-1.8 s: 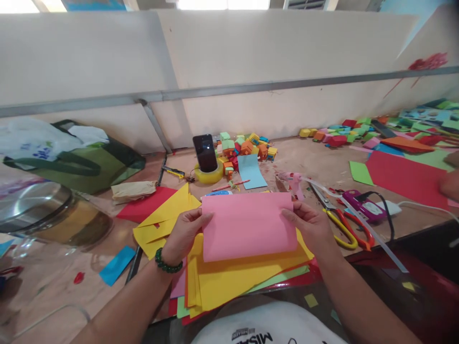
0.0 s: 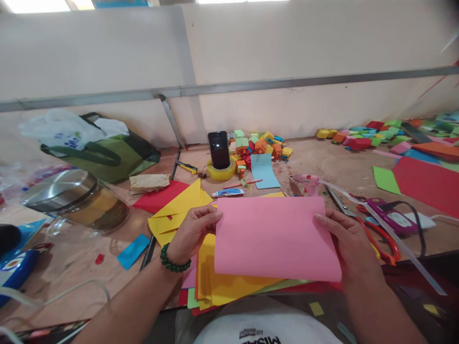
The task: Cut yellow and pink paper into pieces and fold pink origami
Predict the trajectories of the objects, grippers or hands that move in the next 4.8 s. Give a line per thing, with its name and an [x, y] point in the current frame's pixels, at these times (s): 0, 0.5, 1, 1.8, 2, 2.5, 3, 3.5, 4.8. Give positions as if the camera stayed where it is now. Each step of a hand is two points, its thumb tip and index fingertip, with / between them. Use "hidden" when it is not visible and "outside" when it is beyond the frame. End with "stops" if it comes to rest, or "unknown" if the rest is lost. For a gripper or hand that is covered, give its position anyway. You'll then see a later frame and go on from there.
pink paper sheet: [274, 237] [264, 236] [264, 236] [266, 234] [264, 235] [253, 236] [252, 237] [259, 237] [258, 238]
left hand: [228, 213]/[218, 223] [226, 212]/[215, 217] [221, 212]/[215, 217] [223, 213]/[214, 222] [224, 214]/[214, 223] [223, 217]/[220, 223] [224, 215]/[226, 210] [252, 235]/[246, 229] [259, 255]/[261, 228]
right hand: [313, 216]/[314, 220] [318, 213]/[320, 219] [316, 215]/[319, 218] [302, 217]/[305, 208] [293, 215]/[297, 204] [286, 222]/[286, 205] [286, 224]/[290, 199] [286, 223]/[288, 200] [268, 279]/[265, 278]

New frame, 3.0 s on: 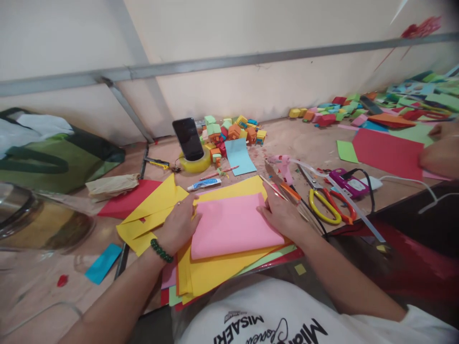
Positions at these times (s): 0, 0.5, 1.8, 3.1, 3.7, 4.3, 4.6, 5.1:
left hand: [199, 210]/[202, 203] [229, 224]/[223, 219] [238, 241]/[239, 215] [247, 259]/[243, 217] [248, 264]/[240, 214] [250, 296]/[255, 241] [236, 318]/[229, 254] [223, 295]/[213, 256]
right hand: [261, 207]/[263, 183] [261, 206]/[262, 184] [247, 261]/[244, 261] [246, 244]/[238, 235] [252, 264]/[242, 255] [284, 265]/[267, 257] [284, 261]/[270, 256] [280, 266]/[271, 263]

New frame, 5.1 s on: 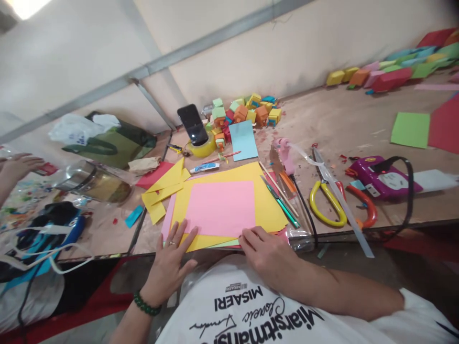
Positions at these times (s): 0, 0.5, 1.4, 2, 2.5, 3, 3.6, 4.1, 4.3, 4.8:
pink paper sheet: [221, 208] [221, 208] [221, 208] [219, 210] [209, 212] [207, 204] [207, 204] [209, 206] stops
left hand: [198, 259]/[195, 228] [195, 270]/[190, 231] [181, 257]/[188, 237] [195, 203]/[191, 186] [186, 199]/[190, 192] [184, 192]/[185, 194] [179, 190]/[180, 197] [189, 190]/[179, 197] [188, 187]/[187, 189] [207, 193]/[214, 182]
right hand: [251, 251]/[243, 247] [219, 249]/[220, 242] [243, 250]/[236, 245] [243, 214]/[246, 195] [243, 208]/[253, 183] [235, 193]/[244, 169] [235, 185]/[248, 166] [240, 187]/[246, 168] [239, 186]/[244, 167] [244, 188]/[242, 173]

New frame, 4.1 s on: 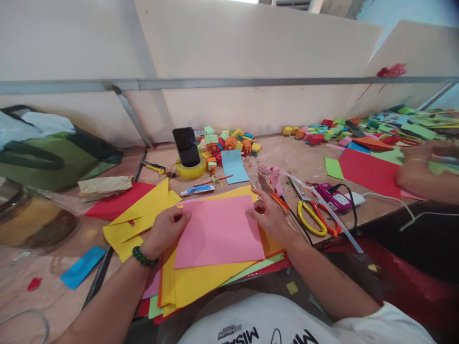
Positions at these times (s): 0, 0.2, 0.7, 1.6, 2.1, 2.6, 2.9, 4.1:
left hand: [192, 214]/[178, 225] [190, 211]/[184, 214] [211, 217]/[216, 204] [239, 262]/[247, 218] [236, 265]/[248, 218] [236, 281]/[250, 229] [232, 285]/[249, 224] [202, 297]/[203, 269]
right hand: [249, 208]/[249, 190] [247, 207]/[247, 189] [247, 209]/[243, 195] [244, 250]/[236, 256] [254, 264]/[248, 263] [260, 256]/[243, 259] [238, 268]/[235, 266] [233, 271]/[232, 271]

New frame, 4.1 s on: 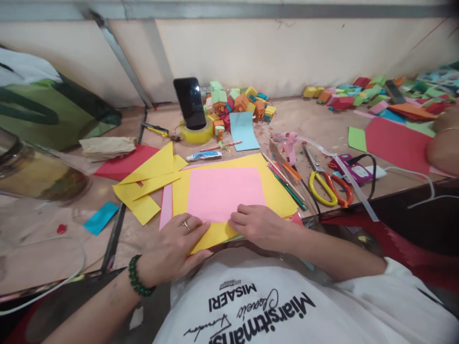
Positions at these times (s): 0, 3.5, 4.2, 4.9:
green craft knife: hidden hidden [279, 179] [304, 173]
thin wooden stick: hidden [283, 172] [273, 178] [294, 169]
left hand: [210, 248]/[210, 227] [201, 222]/[212, 216] [236, 191]/[228, 169] [230, 173]/[224, 175]
right hand: [238, 231]/[237, 230] [288, 185]/[284, 183] [294, 192]/[294, 195] [311, 181]/[313, 167]

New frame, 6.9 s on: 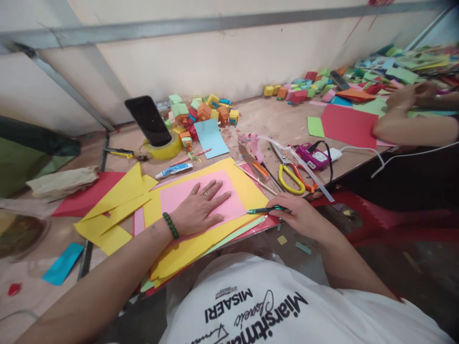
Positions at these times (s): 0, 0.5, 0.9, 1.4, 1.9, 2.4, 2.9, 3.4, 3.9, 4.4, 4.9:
green craft knife: [268, 209] [267, 212] [260, 214] [251, 218] [254, 217] [253, 215] [247, 220] [238, 226] [233, 227] [228, 229] [221, 234]
right hand: [272, 209]/[267, 210] [272, 212]/[267, 212] [266, 215]/[261, 215] [261, 216]/[256, 219] [263, 216]/[259, 216] [260, 214]/[255, 216] [257, 217]/[252, 220] [249, 221]/[244, 225] [246, 223]/[242, 227] [240, 227]/[236, 231] [231, 231]/[228, 234]

